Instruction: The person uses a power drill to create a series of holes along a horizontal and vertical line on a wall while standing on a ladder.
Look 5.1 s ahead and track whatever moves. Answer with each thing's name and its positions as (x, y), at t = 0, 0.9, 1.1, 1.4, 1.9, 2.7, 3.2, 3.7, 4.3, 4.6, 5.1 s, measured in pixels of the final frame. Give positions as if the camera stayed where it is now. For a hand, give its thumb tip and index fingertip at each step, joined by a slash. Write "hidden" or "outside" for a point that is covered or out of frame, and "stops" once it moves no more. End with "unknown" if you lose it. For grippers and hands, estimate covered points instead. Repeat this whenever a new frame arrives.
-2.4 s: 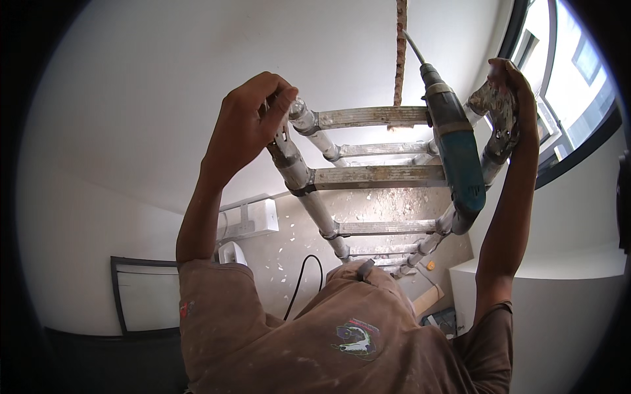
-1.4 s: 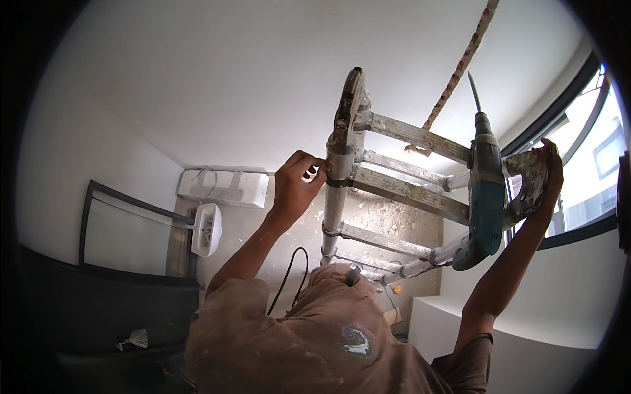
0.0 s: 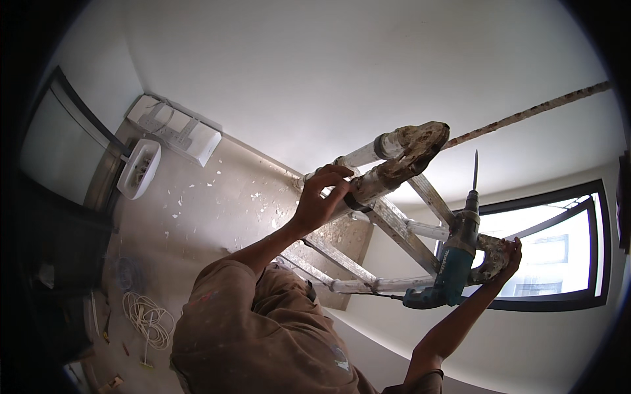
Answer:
left hand: (345, 183)/(353, 179) (473, 105)/(457, 113) (484, 164)/(468, 148) (470, 167)/(460, 145) (446, 143)/(437, 134) (392, 140)/(384, 137) (397, 167)/(387, 161) (422, 158)/(419, 155) (406, 163)/(401, 158) (382, 170)/(380, 161) (413, 148)/(410, 133)

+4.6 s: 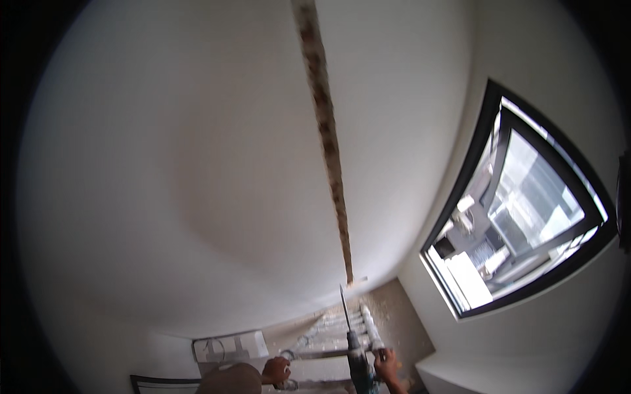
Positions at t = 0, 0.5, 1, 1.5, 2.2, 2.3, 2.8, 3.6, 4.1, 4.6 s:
teal Makita hammer drill: (360, 368) (360, 368) (360, 368) (360, 368) (360, 368) (360, 368) (360, 368) (352, 370) (358, 391) outside
left hand: (289, 370)/(288, 364) (295, 346)/(290, 336) (294, 370)/(291, 359) (289, 368)/(288, 361) (287, 368)/(286, 363) (286, 369)/(285, 363) (283, 367)/(285, 353) (207, 159)/(215, 134) (213, 164)/(224, 145) (214, 164)/(227, 145)
right hand: (376, 353)/(380, 351) (376, 342)/(383, 336) (376, 356)/(383, 355) (380, 351)/(387, 353) (378, 358)/(386, 350) (377, 358)/(385, 350) (372, 359)/(380, 353) (341, 375)/(365, 361) outside/(371, 386) outside

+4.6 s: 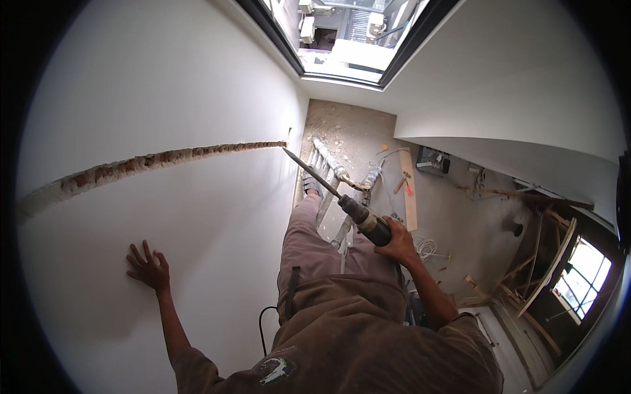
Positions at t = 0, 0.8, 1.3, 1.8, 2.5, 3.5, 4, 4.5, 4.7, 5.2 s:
teal Makita hammer drill: (379, 230) (303, 272) (263, 259) (223, 329) (198, 376) (199, 376) (240, 313) (111, 263) (37, 189) (262, 83)
left hand: (153, 250)/(143, 239) (287, 271)/(272, 223) (127, 261)/(160, 224) (122, 307)/(153, 263) (108, 329)/(134, 286) (89, 314)/(125, 268) (70, 261)/(107, 205) unknown
right hand: (377, 248)/(385, 217) (313, 297)/(306, 236) (391, 306)/(375, 242) (346, 348)/(322, 293) outside/(276, 359) outside/(280, 347) (375, 324)/(394, 240) (390, 270)/(493, 89) (393, 236)/(493, 24) (456, 162)/(518, 13)

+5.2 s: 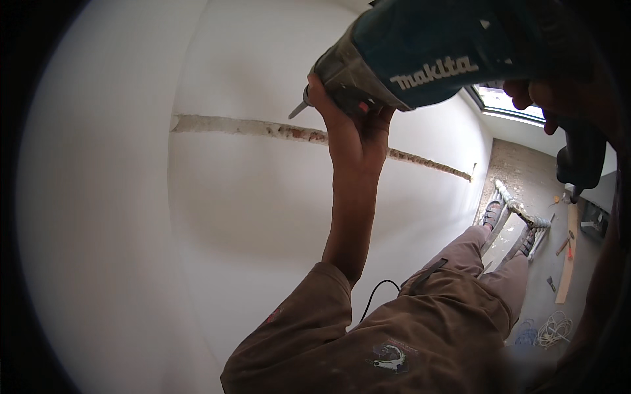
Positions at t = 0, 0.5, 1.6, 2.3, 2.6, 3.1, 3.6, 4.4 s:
teal Makita hammer drill: (434, 54) (404, 60) (397, 215) (367, 230) (374, 237) (342, 239) (357, 245) (359, 238)
left hand: (303, 78)/(341, 56) (280, 94)/(312, 73) (312, 179)/(346, 164) (297, 185)/(335, 171) (303, 191)/(341, 177) (281, 192)/(324, 173) (287, 199)/(327, 182) (291, 193)/(331, 177)
right hand: (516, 86)/(515, 2) (482, 102)/(485, 13) (452, 291)/(466, 220) (411, 314)/(430, 239) (418, 323)/(439, 256) (380, 333)/(400, 259) (408, 333)/(424, 262) (398, 331)/(419, 257)

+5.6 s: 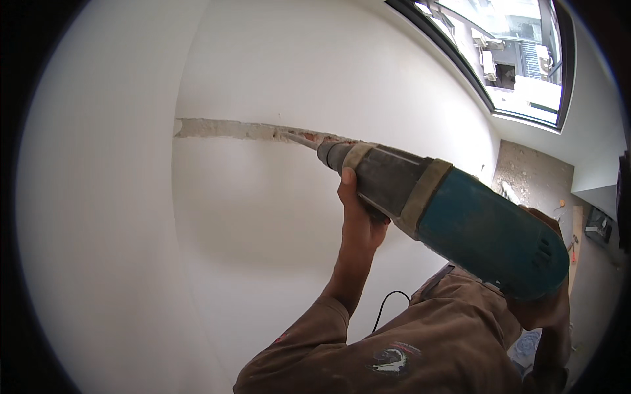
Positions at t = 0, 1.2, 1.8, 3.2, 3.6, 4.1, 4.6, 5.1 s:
teal Makita hammer drill: (444, 209) (461, 164) (452, 177) (455, 185) (402, 248) (368, 261) (352, 265) (445, 168)
left hand: (335, 169)/(376, 155) (346, 136)/(382, 123) (333, 146)/(372, 132) (351, 148)/(377, 137) (309, 198)/(351, 179) (284, 208)/(333, 182) (280, 211)/(331, 185) (302, 151)/(338, 130)
right hand: (500, 306)/(525, 214) (533, 225)/(553, 150) (524, 271)/(544, 181) (522, 255)/(530, 182) (463, 331)/(482, 263) (431, 356)/(442, 274) (407, 361)/(418, 281) (533, 244)/(561, 148)

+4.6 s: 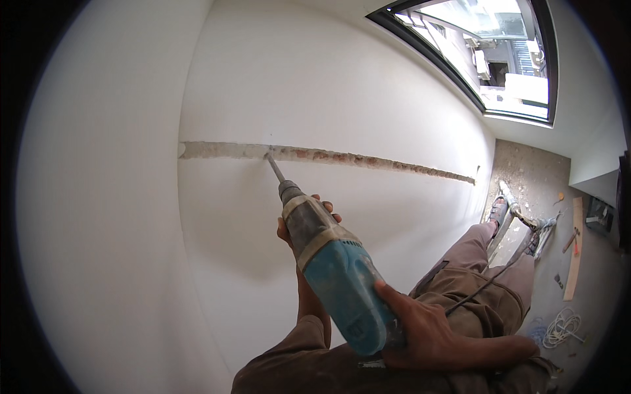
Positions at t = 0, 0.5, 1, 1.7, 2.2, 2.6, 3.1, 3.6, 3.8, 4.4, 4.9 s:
teal Makita hammer drill: (331, 264) (396, 179) (325, 98) (401, 130) (376, 116) (391, 180) (410, 166) (388, 145) (354, 85) (392, 223) (357, 247)
left hand: (272, 222)/(315, 198) (284, 172)/(314, 151) (244, 146)/(265, 118) (281, 144)/(313, 122) (267, 142)/(299, 122) (283, 167)/(312, 153) (280, 160)/(313, 136) (268, 158)/(297, 131) (252, 133)/(277, 105) (293, 185)/(325, 163) (275, 204)/(310, 179)
right hand: (384, 349)/(384, 275) (487, 241)/(501, 150) (405, 180)/(354, 67) (485, 195)/(472, 74) (458, 185)/(436, 60) (478, 246)/(480, 144) (496, 243)/(506, 140) (476, 223)/(471, 115) (473, 204)/(440, 84) (458, 299)/(454, 225) (418, 321)/(420, 251)

